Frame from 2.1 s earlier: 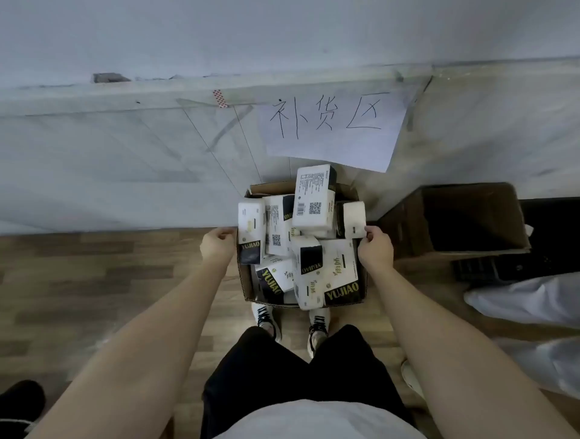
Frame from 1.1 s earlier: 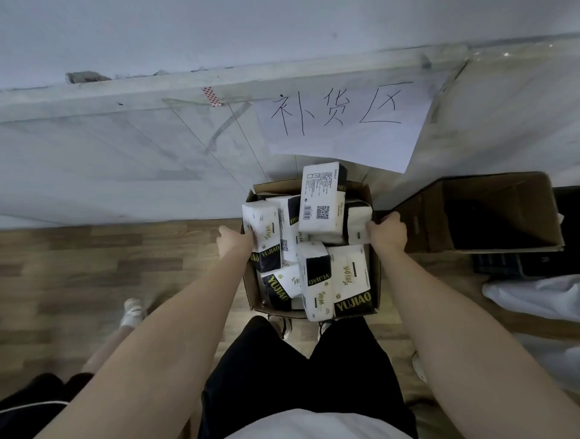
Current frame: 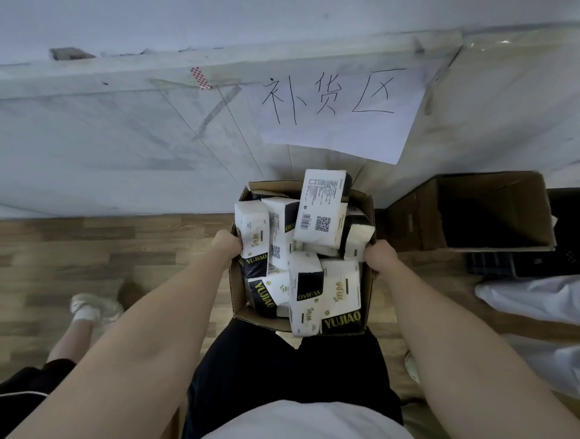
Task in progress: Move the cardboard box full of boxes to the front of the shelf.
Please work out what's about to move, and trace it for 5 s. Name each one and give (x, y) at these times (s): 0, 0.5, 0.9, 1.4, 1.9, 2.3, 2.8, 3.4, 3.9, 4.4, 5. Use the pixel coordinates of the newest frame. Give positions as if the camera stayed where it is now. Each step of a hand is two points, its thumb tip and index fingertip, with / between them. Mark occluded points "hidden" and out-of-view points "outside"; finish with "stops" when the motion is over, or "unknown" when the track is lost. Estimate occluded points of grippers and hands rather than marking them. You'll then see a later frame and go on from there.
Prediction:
open brown cardboard box: (303, 258) (312, 271) (305, 295) (316, 372) outside outside outside outside outside outside outside
white and black YUJIAO pack: (306, 293) (307, 309) (289, 328) (284, 390) outside outside outside outside outside outside outside
white and black YUJIAO pack: (253, 238) (255, 251) (253, 264) (292, 337) outside outside outside outside outside outside outside
white and black YUJIAO pack: (323, 206) (348, 222) (356, 262) (381, 372) outside outside outside outside outside outside outside
left hand: (239, 240)/(237, 248) (239, 238)/(240, 248) (250, 237)/(246, 248) (293, 285)/(283, 292) (342, 376)/(331, 379) outside outside outside outside outside outside
right hand: (366, 247)/(369, 253) (390, 277)/(389, 287) (378, 332)/(371, 343) outside outside outside outside outside outside outside outside

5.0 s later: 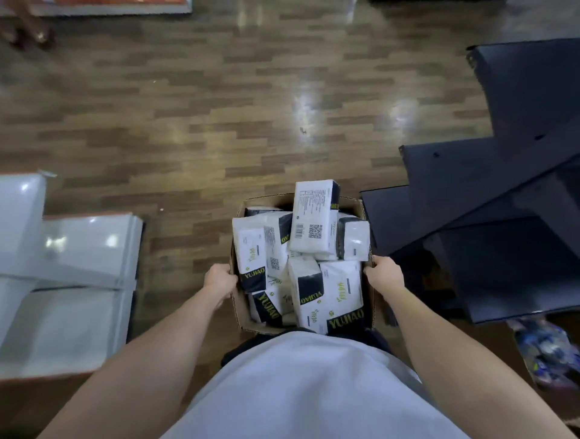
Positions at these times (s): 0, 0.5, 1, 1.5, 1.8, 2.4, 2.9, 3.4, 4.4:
open brown cardboard box: (302, 264) (309, 171) (285, 125) (267, 81) (291, 52) (318, 28) outside outside outside
white and black YUJIAO pack: (308, 293) (314, 195) (289, 145) (267, 99) (290, 70) (316, 41) outside outside outside
white and black YUJIAO pack: (250, 253) (269, 155) (251, 112) (232, 67) (261, 34) (298, 8) outside outside outside
white and black YUJIAO pack: (314, 216) (328, 132) (305, 94) (284, 49) (313, 24) (343, 8) outside outside outside
left hand: (226, 281)/(237, 284) (249, 172)/(253, 180) (231, 123)/(232, 131) (211, 82)/(219, 88) (239, 46)/(244, 51) (276, 8)/(279, 17) outside outside outside
right hand: (370, 269)/(362, 270) (365, 180)/(360, 185) (333, 139)/(330, 141) (315, 88)/(311, 92) (334, 66)/(332, 72) (353, 51)/(351, 56) outside/(360, 2) outside outside

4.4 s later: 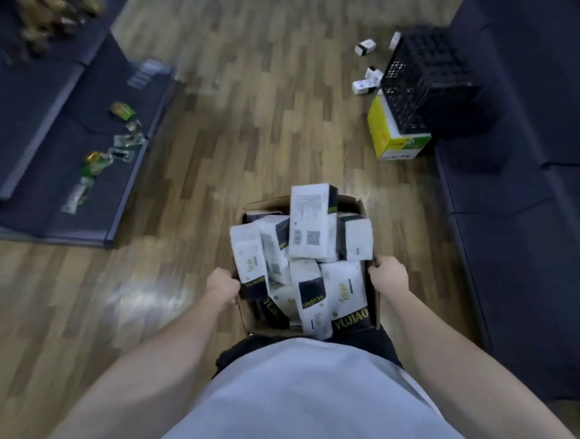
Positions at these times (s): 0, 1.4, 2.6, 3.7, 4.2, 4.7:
open brown cardboard box: (306, 267) (265, 112) (343, 42) (418, 1) (456, 0) (467, 10)
white and black YUJIAO pack: (311, 298) (261, 108) (338, 32) outside outside outside
white and black YUJIAO pack: (250, 261) (239, 94) (329, 20) outside outside outside
white and black YUJIAO pack: (313, 221) (288, 71) (375, 9) outside outside outside
left hand: (230, 286)/(234, 289) (208, 83)/(211, 83) (312, 0)/(313, 6) outside outside outside
right hand: (378, 270)/(375, 276) (306, 124)/(302, 127) (371, 53)/(366, 49) (432, 8)/(431, 12) (475, 10)/(473, 9) (489, 12)/(481, 17)

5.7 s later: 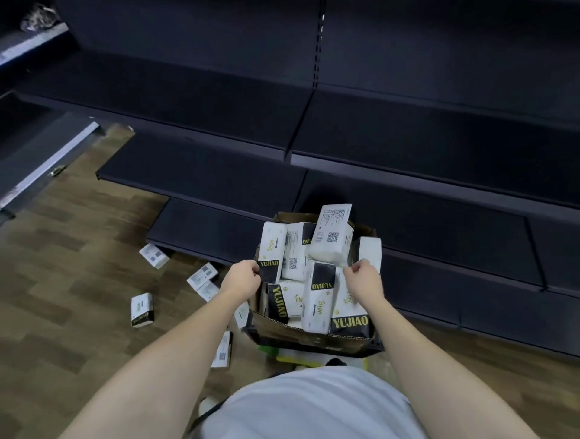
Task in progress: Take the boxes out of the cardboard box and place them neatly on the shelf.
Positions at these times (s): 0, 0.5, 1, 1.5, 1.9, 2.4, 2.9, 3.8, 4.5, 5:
white and black YUJIAO pack: (319, 297) (315, 295) (250, 249) (165, 202) (150, 166) (132, 111) (133, 87) (109, 60) (93, 43) (93, 44)
left hand: (251, 273)/(258, 269) (231, 262)/(241, 258) (178, 244)/(193, 233) (128, 171)/(139, 210) (128, 152)/(131, 156) (104, 111)/(104, 94) (104, 88)/(99, 63) (96, 67)/(99, 49) (76, 41)/(83, 25) (87, 59)/(95, 45)
right hand: (347, 265)/(352, 270) (298, 305)/(332, 294) (244, 263)/(262, 248) (176, 228)/(172, 190) (160, 186)/(160, 160) (187, 125)/(187, 110) (169, 89)/(171, 71) (132, 66)/(138, 64) (113, 58)/(119, 47) (119, 65)/(126, 53)

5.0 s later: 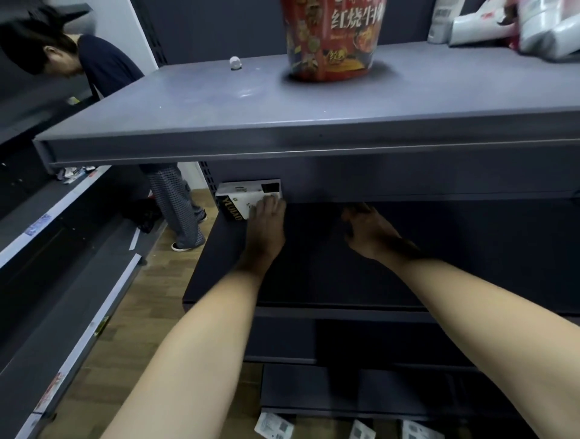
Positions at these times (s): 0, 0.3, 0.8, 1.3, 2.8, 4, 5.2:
white and black YUJIAO pack: outside outside outside outside outside outside (343, 229)
left hand: (272, 226)/(278, 206) (345, 247)/(347, 230) (552, 272)/(558, 255) outside outside outside (338, 234)/(348, 206)
right hand: (347, 231)/(343, 211) (409, 251)/(404, 233) outside outside outside outside (401, 240)/(394, 223)

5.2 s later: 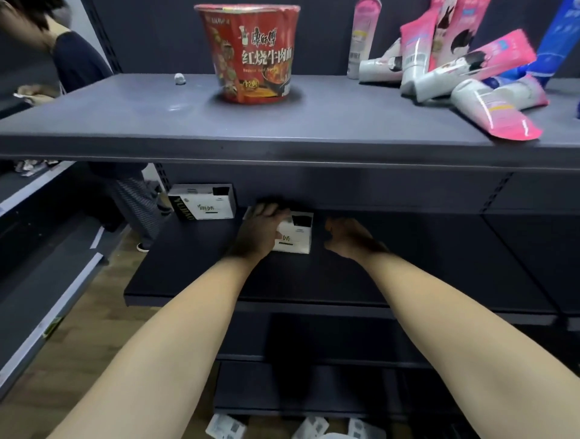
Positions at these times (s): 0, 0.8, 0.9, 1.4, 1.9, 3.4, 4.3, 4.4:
white and black YUJIAO pack: (279, 231) (262, 201) (262, 201) stops
left hand: (277, 236)/(288, 211) (260, 212)/(262, 191) (262, 208)/(265, 191) (367, 243)/(366, 239) outside outside outside outside
right hand: (329, 243)/(326, 228) (307, 236)/(307, 219) (307, 237)/(308, 218) (403, 262)/(407, 241) outside outside outside outside

